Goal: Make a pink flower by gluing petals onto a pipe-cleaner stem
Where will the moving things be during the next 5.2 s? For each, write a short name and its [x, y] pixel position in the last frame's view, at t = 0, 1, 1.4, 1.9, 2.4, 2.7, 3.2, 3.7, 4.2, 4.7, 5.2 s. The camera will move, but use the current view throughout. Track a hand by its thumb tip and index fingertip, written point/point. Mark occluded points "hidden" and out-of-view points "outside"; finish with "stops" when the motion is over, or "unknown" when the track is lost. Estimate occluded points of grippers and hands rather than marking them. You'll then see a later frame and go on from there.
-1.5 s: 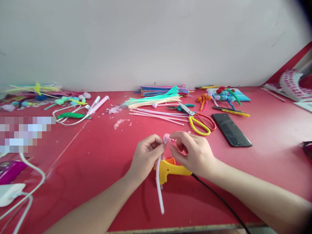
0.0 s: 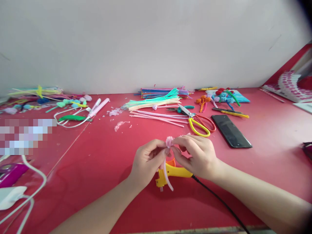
pink flower on pipe-cleaner stem: [166, 155] [163, 152] [158, 144] [151, 141] [154, 144] [154, 144] [154, 144] [154, 144] [155, 144] [168, 156] [172, 166]
yellow hot glue gun: [170, 171] [170, 171] [165, 170] [194, 147] [189, 149] [189, 149] [189, 149] [188, 149] [189, 148] [192, 132] [171, 134]
left hand: [169, 149]/[169, 152] [165, 142]/[163, 145] [159, 136]/[163, 138] [154, 133]/[152, 137] [157, 135]/[155, 139] [157, 135]/[155, 140] [157, 135]/[154, 140] [157, 135]/[155, 140] [157, 135]/[155, 141] [172, 150]/[172, 151] [179, 160]/[179, 162]
right hand: [175, 149]/[173, 146] [178, 146]/[177, 145] [178, 172]/[172, 167] [182, 153]/[187, 155] [180, 156]/[184, 159] [179, 155]/[182, 157] [179, 155]/[183, 158] [178, 155]/[185, 160] [179, 154]/[183, 158] [190, 132]/[179, 133] [192, 130]/[190, 134]

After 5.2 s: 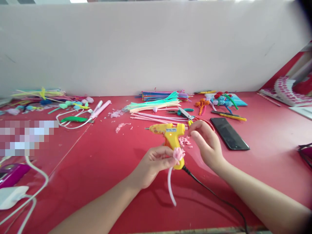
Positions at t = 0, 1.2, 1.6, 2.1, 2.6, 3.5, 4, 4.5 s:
pink flower on pipe-cleaner stem: [172, 166] [173, 173] [170, 167] [164, 152] [156, 142] [157, 144] [157, 144] [154, 141]
yellow hot glue gun: [172, 136] [172, 142] [168, 138] [193, 130] [189, 145] [187, 147] stops
left hand: [178, 160]/[178, 162] [183, 171]/[183, 174] [179, 164]/[179, 165] [166, 146]/[167, 147] [156, 137]/[156, 140] [157, 139]/[155, 145] [157, 139]/[155, 145] [155, 136]/[153, 142]
right hand: [191, 132]/[190, 136] [187, 134]/[191, 146] [178, 148]/[174, 145] [189, 132]/[182, 137] [180, 150]/[176, 150] [179, 152]/[181, 156] [179, 152]/[179, 154] [178, 152]/[174, 150]

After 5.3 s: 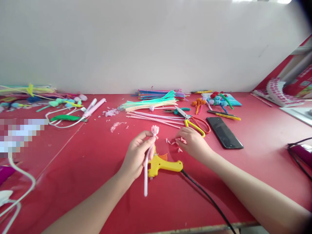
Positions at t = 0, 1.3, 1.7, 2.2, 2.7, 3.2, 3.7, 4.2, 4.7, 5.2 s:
pink flower on pipe-cleaner stem: [150, 148] [160, 159] [161, 160] [162, 161] stops
left hand: [156, 139]/[155, 139] [165, 151]/[162, 157] [166, 151]/[163, 158] [167, 152]/[164, 158] [167, 150]/[164, 157] [167, 151]/[165, 157] [166, 149]/[164, 156] [167, 152]/[166, 158] stops
right hand: [176, 140]/[175, 142] [173, 144]/[173, 147] [172, 143]/[173, 145] [172, 144]/[172, 146] [173, 148]/[171, 145] [174, 147]/[172, 147] [176, 148]/[175, 146] [175, 148]/[172, 147] stops

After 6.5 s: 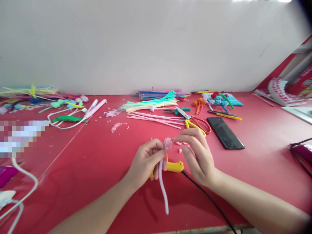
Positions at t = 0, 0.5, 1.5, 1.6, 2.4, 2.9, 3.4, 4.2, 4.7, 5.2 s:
pink flower on pipe-cleaner stem: [162, 159] [148, 143] [152, 140] [151, 141] [152, 145] stops
yellow hot glue gun: [163, 166] [160, 165] [193, 141] [192, 148] [181, 154] [179, 154] [179, 154] [178, 155] [176, 156] [175, 157]
left hand: [167, 149]/[164, 155] [153, 135]/[152, 140] [153, 136]/[153, 140] [153, 136]/[150, 141] [153, 138]/[150, 144] stops
right hand: [184, 148]/[176, 144] [163, 169]/[166, 161] [183, 150]/[181, 149] [182, 157]/[179, 156] [175, 161]/[180, 163] [174, 160]/[180, 163] [173, 160]/[179, 164] [173, 160]/[180, 164] [173, 161]/[180, 164] [173, 162]/[182, 166]

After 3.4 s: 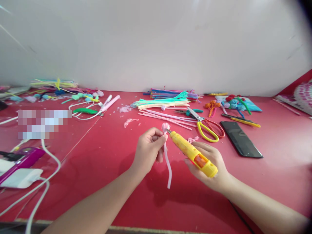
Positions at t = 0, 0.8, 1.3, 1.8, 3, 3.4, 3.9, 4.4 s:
pink flower on pipe-cleaner stem: [165, 142] [165, 142] [165, 142] [165, 142] [161, 138] [155, 136] [163, 143] [167, 148]
yellow hot glue gun: [194, 154] [193, 155] [191, 155] [188, 157] [194, 156] [171, 163] [175, 166] [175, 166]
left hand: [166, 135]/[162, 141] [167, 135]/[162, 140] [167, 135]/[163, 141] [167, 135]/[163, 141] [162, 133]/[159, 138] [162, 129]/[158, 132] [169, 137]/[166, 137] [174, 139]/[173, 142]
right hand: [186, 160]/[192, 164] [186, 160]/[192, 165] [186, 160]/[193, 165] [185, 161]/[194, 167] [186, 159]/[193, 163] [176, 170]/[171, 158] [192, 144]/[192, 147] [192, 142]/[184, 140]

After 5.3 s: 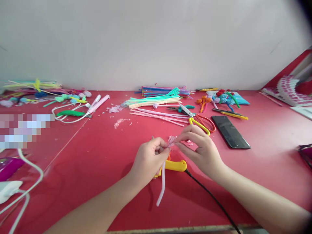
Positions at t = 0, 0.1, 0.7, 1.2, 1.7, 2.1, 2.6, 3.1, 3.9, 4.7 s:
pink flower on pipe-cleaner stem: [165, 159] [165, 159] [167, 154] [162, 144] [158, 138] [159, 140] [164, 146] [165, 147] [169, 156] [170, 156]
left hand: [170, 148]/[167, 153] [169, 149]/[167, 153] [170, 150]/[168, 156] [164, 138]/[162, 142] [158, 133]/[161, 134] [159, 135]/[165, 135] [169, 148]/[176, 152] [166, 142]/[171, 147] [172, 148]/[171, 157] [173, 148]/[172, 158]
right hand: [178, 143]/[174, 143] [178, 143]/[175, 143] [179, 142]/[177, 143] [167, 159]/[169, 162] [176, 167]/[165, 164] [172, 167]/[171, 169] [178, 156]/[179, 155] [177, 159]/[180, 163] [180, 145]/[179, 145] [178, 150]/[180, 145]

